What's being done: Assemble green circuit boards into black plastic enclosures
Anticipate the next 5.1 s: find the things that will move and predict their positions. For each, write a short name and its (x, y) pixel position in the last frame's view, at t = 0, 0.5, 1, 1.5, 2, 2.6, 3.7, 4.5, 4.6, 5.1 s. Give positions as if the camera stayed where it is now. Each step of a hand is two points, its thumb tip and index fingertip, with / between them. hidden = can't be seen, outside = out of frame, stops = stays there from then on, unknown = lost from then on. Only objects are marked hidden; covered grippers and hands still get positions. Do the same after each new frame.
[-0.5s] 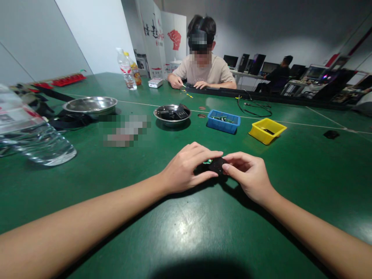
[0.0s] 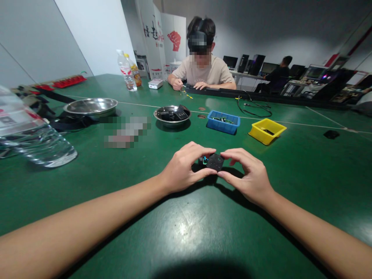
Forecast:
black enclosure with green circuit board: (205, 161) (205, 161) (216, 169) (216, 170) stops
black square enclosure lid: (216, 162) (228, 147) (230, 146) (227, 149) (218, 164) (216, 166) stops
left hand: (217, 173)/(217, 153) (203, 166)/(207, 147) (215, 177)/(209, 168) (214, 183)/(216, 164) (214, 180)/(215, 160) (213, 179)/(215, 160) (212, 173)/(215, 162) stops
right hand: (219, 173)/(220, 158) (231, 155)/(232, 150) (233, 152)/(234, 148) (231, 156)/(231, 152) (224, 171)/(224, 165) (223, 174)/(221, 169) stops

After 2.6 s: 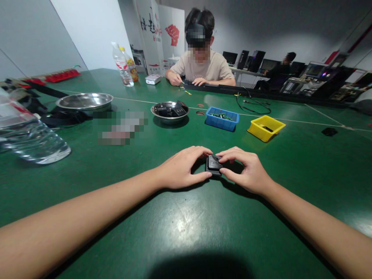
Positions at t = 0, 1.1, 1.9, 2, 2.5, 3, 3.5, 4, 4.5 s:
right hand: (221, 170)/(219, 165) (219, 170)/(216, 165) (219, 169)/(218, 164) (220, 168)/(218, 165) (221, 169)/(218, 167) (217, 170)/(213, 155) (216, 169)/(212, 157) (214, 172)/(214, 160) (215, 170)/(214, 160)

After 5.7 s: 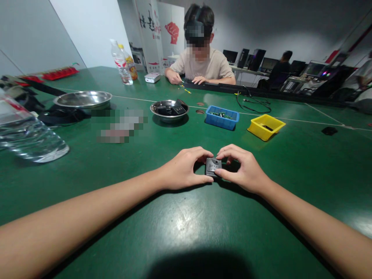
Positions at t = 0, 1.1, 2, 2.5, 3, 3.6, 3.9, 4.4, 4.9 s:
black enclosure with green circuit board: (213, 169) (213, 168) (212, 168) (210, 164) (210, 160) (218, 151) (218, 155) stops
black square enclosure lid: (214, 165) (214, 164) (212, 166) (210, 161) (210, 158) (218, 148) (218, 153) stops
left hand: (214, 182)/(215, 160) (212, 180)/(215, 159) (211, 178)/(213, 158) (210, 173)/(211, 155) (211, 171)/(210, 153) (224, 150)/(219, 149) stops
right hand: (216, 172)/(217, 162) (216, 171)/(215, 160) (216, 175)/(216, 163) (212, 170)/(214, 160) (208, 167)/(212, 157) (217, 156)/(217, 144) (223, 150)/(222, 150) (224, 154)/(223, 151) (224, 151)/(220, 147)

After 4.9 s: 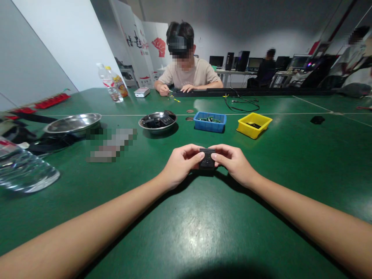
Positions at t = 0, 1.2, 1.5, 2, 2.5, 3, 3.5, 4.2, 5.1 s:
left hand: (208, 155)/(206, 153) (212, 159)/(211, 156) (211, 159)/(210, 156) (212, 158)/(205, 162) (210, 157)/(202, 163) (210, 157)/(202, 164) (210, 155)/(202, 165) (212, 163)/(209, 154) (209, 156)/(210, 155)
right hand: (210, 157)/(208, 153) (210, 162)/(208, 154) (213, 159)/(207, 152) (213, 157)/(209, 157) (211, 160)/(209, 161) (211, 158)/(210, 162) (211, 154)/(211, 161) (210, 162)/(209, 154) (210, 157)/(209, 152)

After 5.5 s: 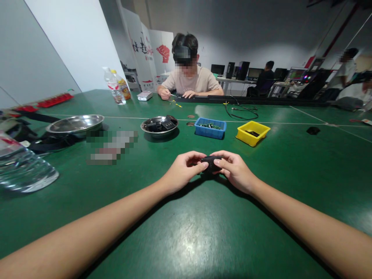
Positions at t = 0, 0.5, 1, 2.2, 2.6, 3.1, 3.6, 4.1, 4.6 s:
black enclosure with green circuit board: (211, 164) (210, 166) (205, 160) (207, 160) (203, 166) (206, 166) (199, 157) (176, 142) (179, 140)
black square enclosure lid: (212, 163) (211, 165) (207, 158) (209, 159) (205, 163) (207, 163) (199, 155) (176, 140) (178, 137)
left hand: (211, 166)/(209, 160) (211, 168)/(208, 166) (206, 159)/(205, 160) (211, 169)/(207, 151) (211, 180)/(211, 154) (209, 176)/(210, 163) (199, 166)/(195, 159) (179, 147)/(175, 146) (177, 148)/(174, 145)
right hand: (213, 162)/(211, 158) (211, 162)/(208, 162) (210, 165)/(206, 159) (213, 162)/(210, 153) (212, 161)/(210, 155) (213, 162)/(210, 156) (208, 166)/(205, 155) (210, 169)/(204, 161) (210, 171)/(205, 169)

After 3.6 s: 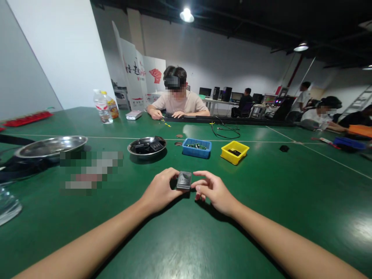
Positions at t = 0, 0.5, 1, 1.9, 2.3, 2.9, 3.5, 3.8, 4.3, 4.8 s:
black enclosure with green circuit board: (184, 181) (164, 166) (166, 164) (169, 160) stops
black square enclosure lid: (184, 179) (164, 163) (166, 161) (169, 158) stops
steel bowl of black enclosures: (147, 147) (147, 147) (147, 147) (147, 148) (145, 150) (174, 154) (191, 175) (194, 181) (203, 200) (202, 196)
small black plastic cover: hidden hidden hidden hidden hidden hidden (186, 166) (188, 169) (198, 182) (208, 185)
left hand: (186, 188)/(182, 181) (167, 169)/(163, 167) (164, 170)/(162, 167) (148, 161)/(145, 153) (145, 160)/(138, 158) (159, 167)/(158, 164) (170, 182)/(173, 180) (172, 186)/(174, 185) (178, 196)/(180, 197) (177, 194)/(179, 195)
right hand: (194, 188)/(192, 177) (196, 191)/(191, 183) (196, 193)/(192, 191) (196, 194)/(193, 194) (197, 194)/(194, 194) (208, 176)/(207, 164) (203, 185)/(201, 172) (208, 178)/(203, 173) (216, 191)/(202, 185) (216, 189)/(210, 185)

